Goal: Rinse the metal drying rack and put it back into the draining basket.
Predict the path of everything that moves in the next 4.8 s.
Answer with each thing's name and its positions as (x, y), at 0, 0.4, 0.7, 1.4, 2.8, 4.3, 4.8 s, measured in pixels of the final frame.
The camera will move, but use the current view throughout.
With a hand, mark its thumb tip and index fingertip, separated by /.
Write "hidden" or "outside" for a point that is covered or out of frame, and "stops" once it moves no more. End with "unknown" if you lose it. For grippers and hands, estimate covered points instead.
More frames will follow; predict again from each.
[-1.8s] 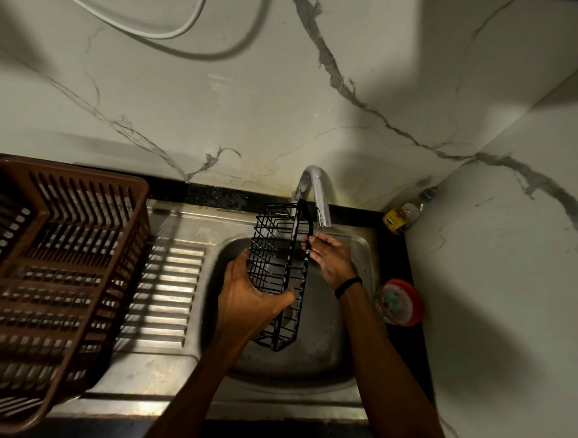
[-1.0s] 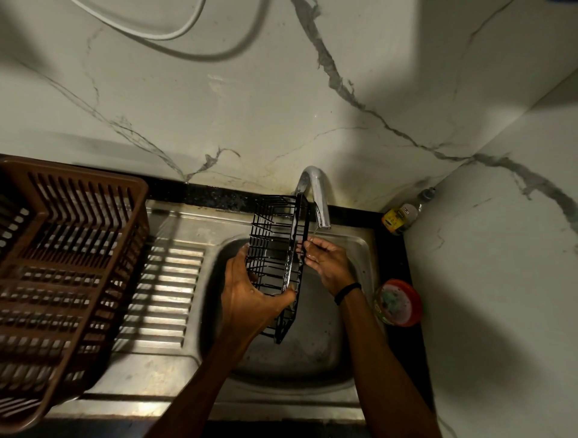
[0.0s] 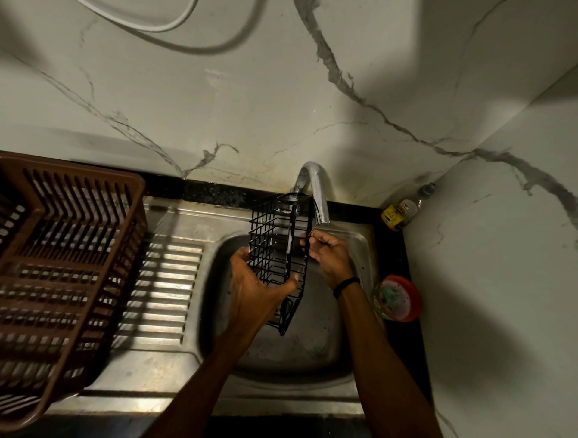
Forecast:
black wire drying rack: (281, 260) (277, 258) (273, 256) (269, 248) (255, 240) stops
left hand: (295, 277)/(248, 247) (294, 280)/(246, 252) (292, 278)/(242, 253) (288, 271)/(244, 252) (256, 251)/(216, 236) (257, 267)/(221, 245) (258, 266)/(228, 251)
right hand: (312, 242)/(309, 232) (308, 235)/(305, 226) (305, 240)/(303, 230) (301, 247)/(298, 250) (308, 241)/(299, 238) (304, 239)/(297, 235) (312, 247)/(305, 238)

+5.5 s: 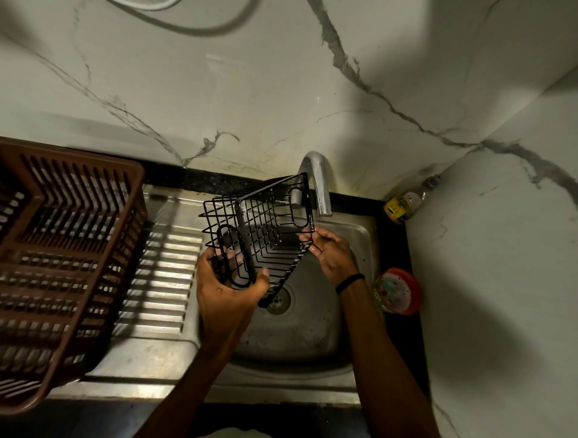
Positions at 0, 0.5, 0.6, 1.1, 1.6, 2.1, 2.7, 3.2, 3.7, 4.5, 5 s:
black wire drying rack: (258, 237) (257, 241) (263, 244) (278, 258) (290, 262) (296, 247) (307, 257) (309, 257) (310, 257) (297, 250) (297, 250)
left hand: (265, 273)/(231, 250) (215, 262)/(220, 257) (212, 267)/(226, 263) (235, 283)/(245, 292) (266, 224)/(288, 232) (278, 212)/(296, 222) (314, 230)/(317, 225) (302, 205)/(315, 222) (307, 209)/(317, 225) (292, 207)/(308, 222) (287, 204)/(302, 217)
right hand: (314, 237)/(310, 229) (318, 237)/(309, 242) (319, 235)/(306, 240) (320, 227)/(309, 232) (304, 242)/(302, 231) (321, 228)/(310, 225) (330, 222)/(315, 230) (332, 222)/(318, 230) (333, 224)/(320, 233) (298, 230)/(307, 213) (293, 231)/(303, 205)

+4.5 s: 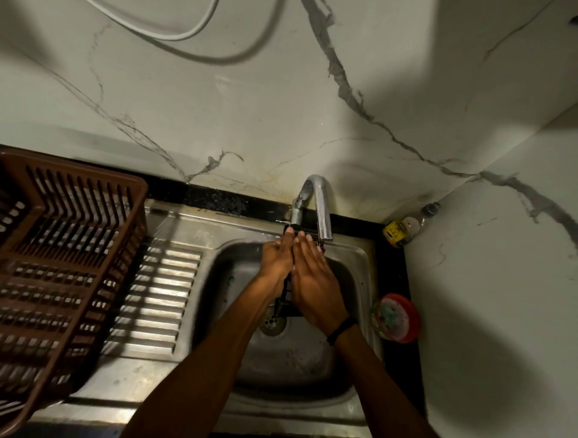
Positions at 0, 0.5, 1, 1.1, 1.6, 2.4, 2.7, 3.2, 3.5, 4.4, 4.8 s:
black wire drying rack: (296, 273) (296, 273) (300, 286) (300, 286) (292, 279) (295, 274) (302, 271) (299, 270) (298, 274) (287, 270) (282, 272)
left hand: (293, 229)/(308, 245) (288, 226)/(303, 240) (289, 236)/(303, 247) (292, 237)/(306, 248) (272, 237)/(290, 254) (288, 252)/(265, 244) (284, 253)/(272, 248) (281, 249)/(256, 251) (280, 257)/(254, 257) (263, 248)/(264, 253) (261, 249)/(264, 259)
right hand: (299, 254)/(308, 236) (293, 254)/(304, 228) (292, 267)/(298, 240) (302, 263)/(306, 240) (320, 265)/(318, 257) (339, 238)/(343, 257) (302, 245)/(327, 232) (284, 266)/(295, 241) (307, 253)/(320, 236) (303, 265)/(311, 244) (305, 260)/(316, 242)

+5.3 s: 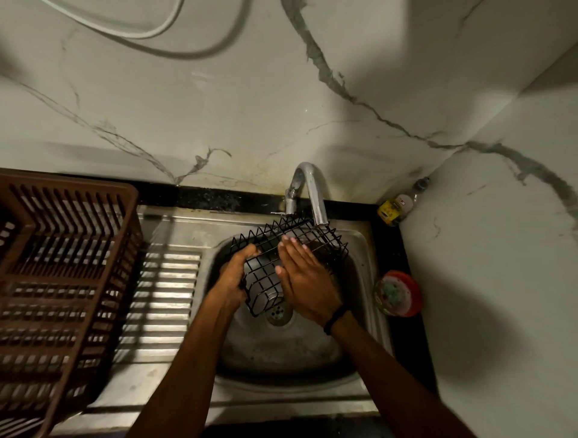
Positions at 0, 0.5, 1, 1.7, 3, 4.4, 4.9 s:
black wire drying rack: (286, 262) (288, 267) (295, 266) (294, 263) (303, 256) (313, 236) (272, 252)
left hand: (259, 243)/(264, 253) (270, 250)/(249, 255) (277, 251)/(252, 254) (272, 250)/(251, 255) (285, 228)/(284, 240) (292, 224)/(272, 226) (273, 241)/(227, 240)
right hand: (281, 266)/(283, 242) (305, 244)/(317, 225) (282, 255)/(283, 230) (302, 249)/(309, 227) (344, 231)/(354, 226) (373, 222)/(368, 225) (328, 235)/(326, 234)

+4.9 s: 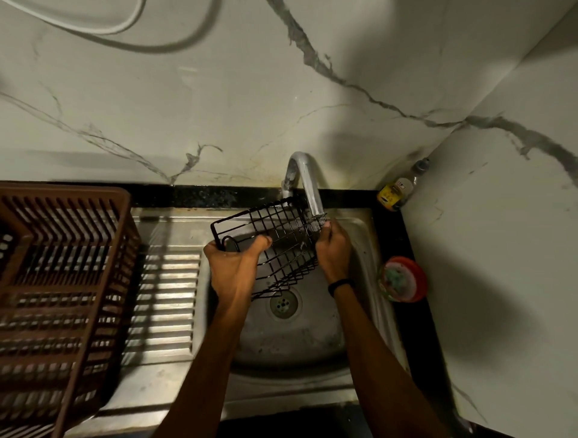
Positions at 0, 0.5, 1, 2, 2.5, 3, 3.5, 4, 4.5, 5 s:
black wire drying rack: (269, 247) (279, 245) (282, 246) (288, 266) (293, 278) (306, 268) (302, 256) (307, 248) (300, 245) (291, 244)
left hand: (268, 236)/(223, 237) (266, 242)/(250, 243) (262, 245)/(256, 245) (248, 283)/(253, 295) (254, 285)/(248, 274) (296, 221)/(286, 222) (283, 237)/(279, 239) (277, 240)/(273, 241) (271, 246)/(267, 238) (263, 247)/(261, 243)
right hand: (326, 225)/(324, 224) (295, 219)/(313, 211) (302, 222)/(327, 212) (316, 243)/(333, 244) (291, 261)/(314, 220) (292, 258)/(300, 209) (307, 231)/(325, 220) (292, 240)/(299, 215) (299, 233)/(308, 212) (305, 233)/(309, 212)

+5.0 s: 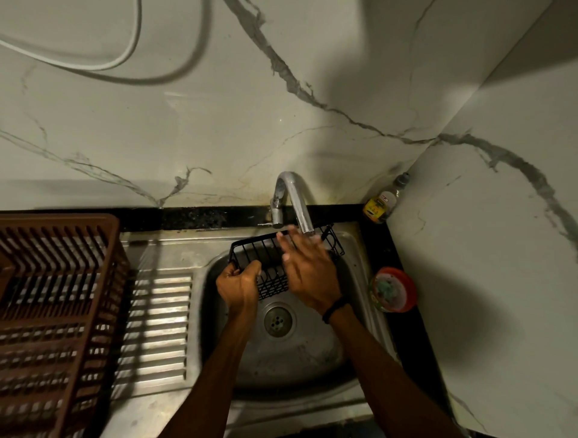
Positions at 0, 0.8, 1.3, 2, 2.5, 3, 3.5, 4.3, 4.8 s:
black wire drying rack: (284, 261) (282, 266) (284, 262) (264, 265) (259, 277) (276, 269) (279, 276) (281, 279) (286, 273)
left hand: (256, 266)/(254, 262) (260, 266)/(258, 264) (262, 260)/(257, 257) (224, 273)/(234, 280) (283, 226)/(280, 229) (268, 226)/(272, 243) (265, 236)/(274, 246) (266, 242)/(275, 251) (257, 244)/(263, 251)
right hand: (297, 250)/(299, 229) (296, 248)/(305, 230) (267, 261)/(268, 236) (302, 246)/(310, 250) (274, 249)/(298, 236) (287, 238)/(301, 223) (280, 243)/(282, 229) (284, 253)/(289, 233) (269, 280)/(300, 238)

